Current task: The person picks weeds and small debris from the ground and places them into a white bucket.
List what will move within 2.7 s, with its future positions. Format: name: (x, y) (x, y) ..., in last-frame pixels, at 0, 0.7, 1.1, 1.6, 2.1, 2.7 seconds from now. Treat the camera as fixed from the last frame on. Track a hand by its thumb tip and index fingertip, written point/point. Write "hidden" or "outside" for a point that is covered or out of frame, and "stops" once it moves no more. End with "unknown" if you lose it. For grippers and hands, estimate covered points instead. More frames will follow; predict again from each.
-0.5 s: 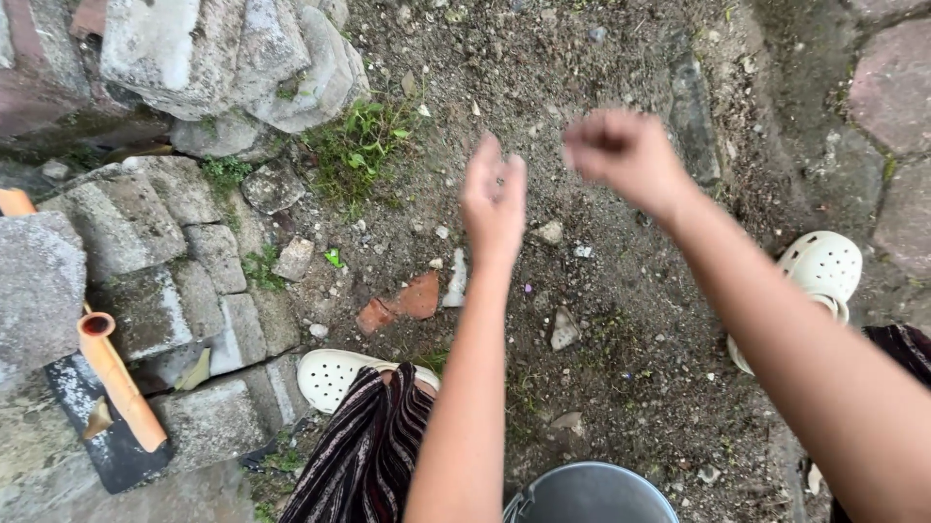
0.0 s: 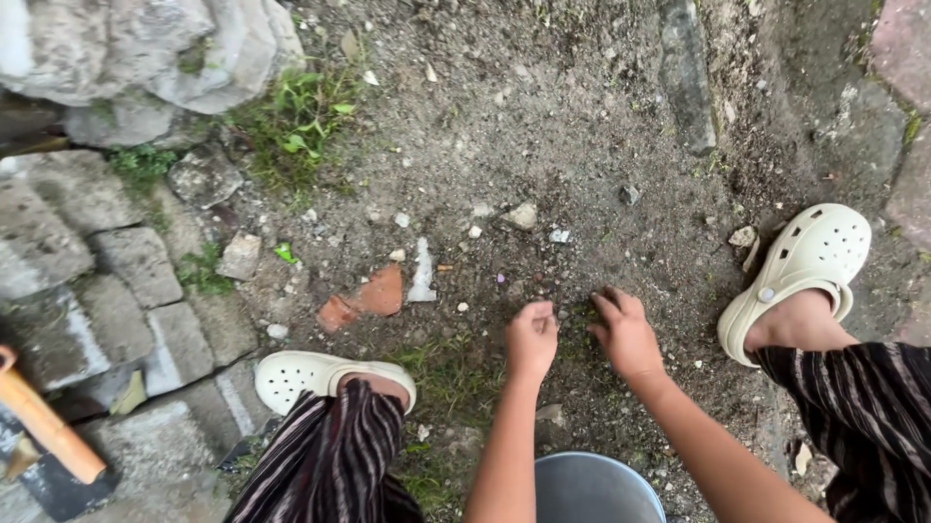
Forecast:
left hand: (552, 319)/(553, 305) (531, 324)/(532, 314) (521, 332)/(523, 325) (515, 327)/(519, 316) (523, 334)/(525, 324) (534, 341)/(538, 329)
right hand: (591, 327)/(596, 293) (562, 365)/(555, 348) (568, 361)/(560, 353) (570, 324)/(571, 298) (584, 286)/(577, 286) (576, 341)/(569, 335)

